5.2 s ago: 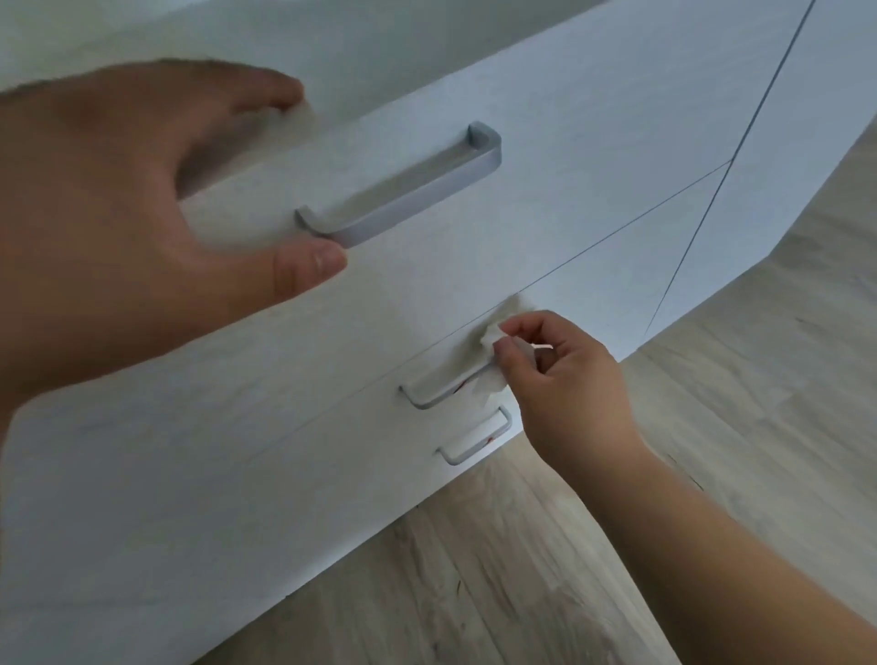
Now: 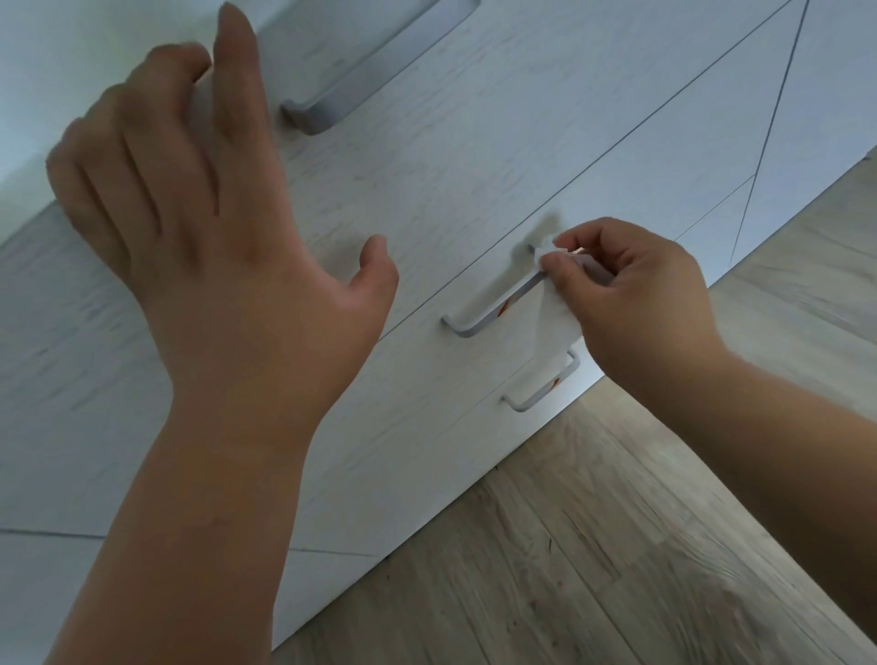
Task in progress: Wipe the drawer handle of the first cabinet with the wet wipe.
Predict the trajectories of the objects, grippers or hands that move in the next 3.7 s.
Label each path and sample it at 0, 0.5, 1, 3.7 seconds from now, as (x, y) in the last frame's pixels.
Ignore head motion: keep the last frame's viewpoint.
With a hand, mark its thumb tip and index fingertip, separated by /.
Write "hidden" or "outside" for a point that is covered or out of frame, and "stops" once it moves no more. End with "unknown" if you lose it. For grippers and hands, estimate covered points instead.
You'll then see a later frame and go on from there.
white wet wipe: (555, 304) (542, 290) (508, 300) hidden
right hand: (553, 247)/(552, 257) (546, 263)/(527, 254) (520, 288)/(503, 274) unknown

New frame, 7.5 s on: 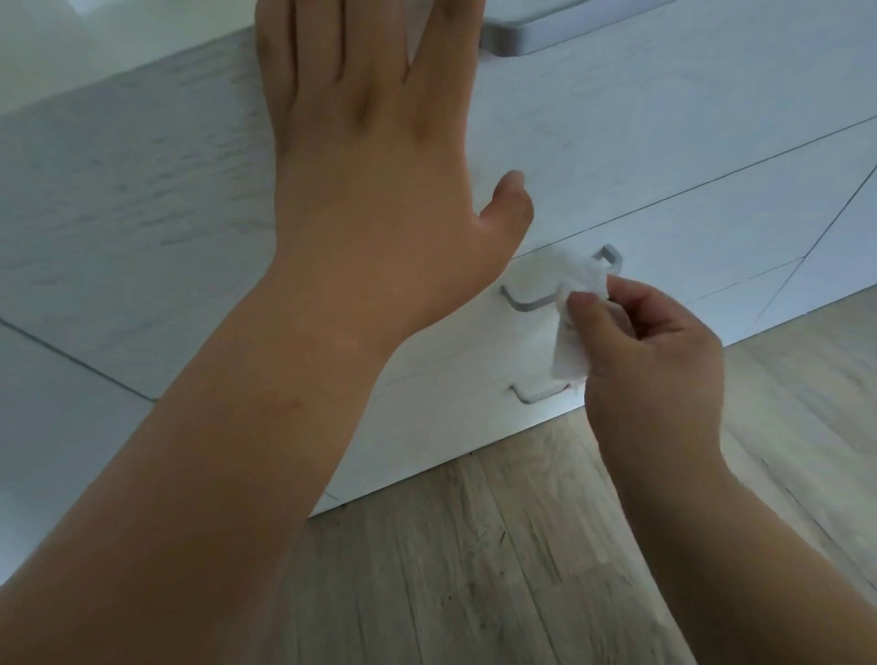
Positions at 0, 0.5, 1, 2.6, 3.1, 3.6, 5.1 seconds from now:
white wet wipe: (575, 313) (523, 301) (502, 291) (545, 292) (543, 314) (523, 420) (544, 381)
right hand: (585, 298)/(575, 298) (514, 285)/(514, 325) (498, 285)/(509, 328) (547, 300)/(543, 298) (548, 300)/(555, 308) (535, 407)/(524, 404) (562, 384)/(556, 402)

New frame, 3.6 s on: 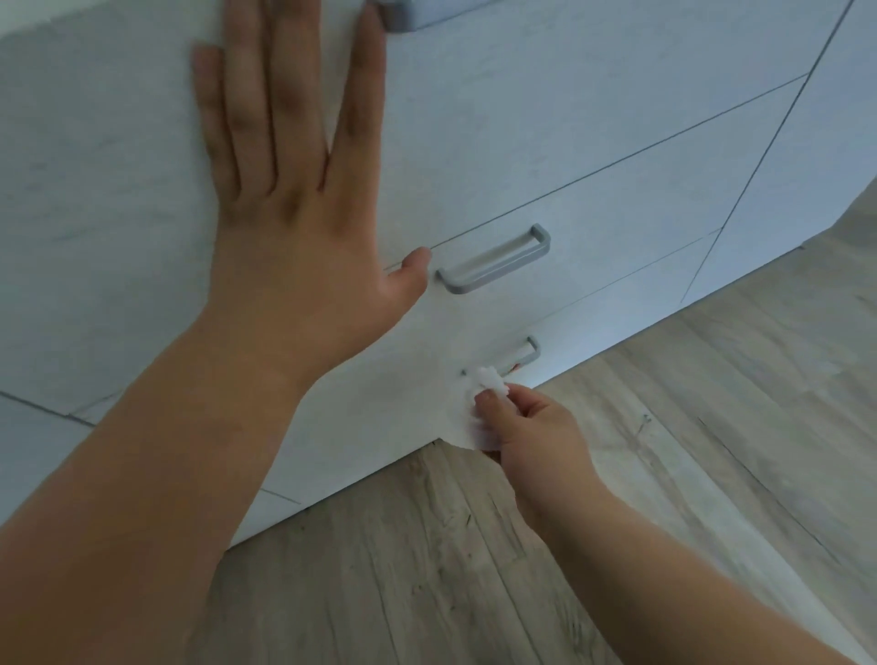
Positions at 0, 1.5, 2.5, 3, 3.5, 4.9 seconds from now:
white wet wipe: (473, 403) (494, 365) (466, 373) (476, 367) (493, 400) (452, 402)
left hand: (416, 229)/(333, 35) (406, 356)/(424, 284) (412, 366)/(426, 288) (413, 370)/(423, 290) (416, 371)/(422, 291) (420, 362)/(426, 299)
right hand: (483, 389)/(473, 388) (511, 366)/(508, 384) (481, 373)/(485, 394) (488, 372)/(490, 388) (492, 407)/(493, 430) (456, 376)/(462, 381)

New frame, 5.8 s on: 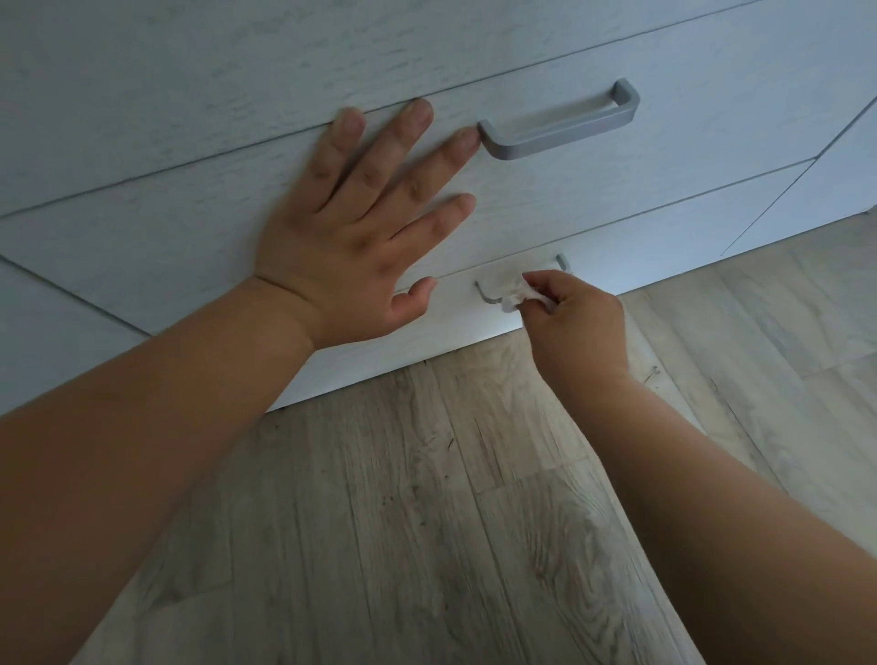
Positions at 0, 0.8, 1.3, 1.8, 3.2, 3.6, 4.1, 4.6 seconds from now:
white wet wipe: (519, 293) (487, 300) (508, 291) (549, 283) (501, 299) (514, 290) (545, 278) (557, 281)
left hand: (428, 253)/(454, 172) (426, 252)/(455, 171) (425, 249)/(453, 173) (416, 237)/(453, 169) (407, 238)/(462, 174) stops
right hand: (532, 296)/(521, 277) (476, 299)/(489, 282) (513, 292)/(509, 290) (553, 276)/(547, 286) (511, 298)/(500, 288) (513, 294)/(509, 291) (541, 283)/(541, 277) (568, 279)/(557, 285)

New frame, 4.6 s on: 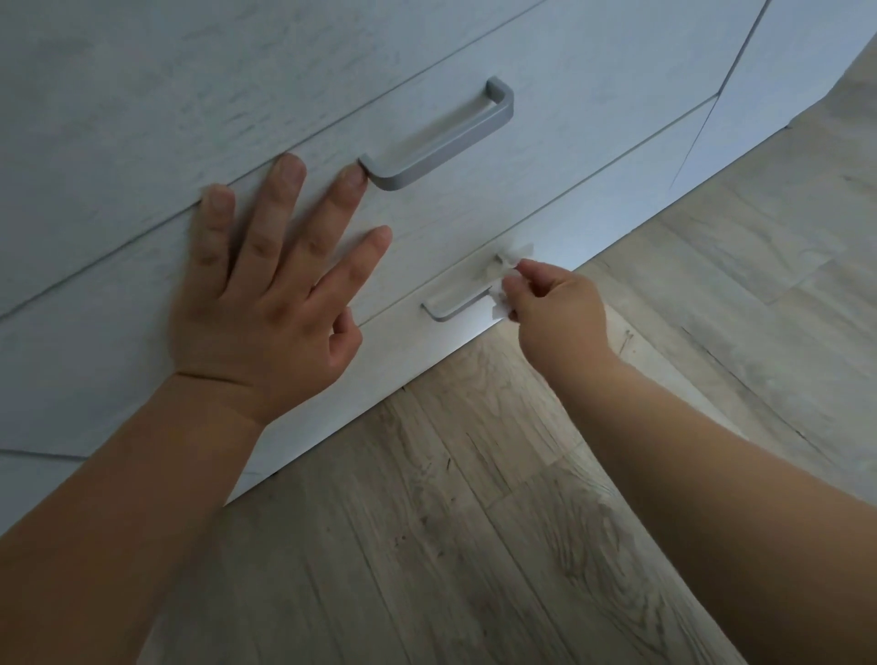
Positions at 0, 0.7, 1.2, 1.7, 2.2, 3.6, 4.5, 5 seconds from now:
white wet wipe: (503, 281) (504, 271) (498, 274) (497, 300) (506, 262) (512, 267) (501, 287) (502, 287)
left hand: (326, 282)/(368, 208) (328, 284)/(368, 207) (326, 281)/(366, 209) (331, 285)/(367, 209) (339, 289)/(378, 220) stops
right hand: (512, 277)/(503, 285) (514, 249)/(518, 266) (507, 246)/(506, 264) (510, 259)/(507, 268) (513, 235)/(509, 252) (520, 240)/(509, 257) (512, 275)/(516, 283) (514, 280)/(506, 277)

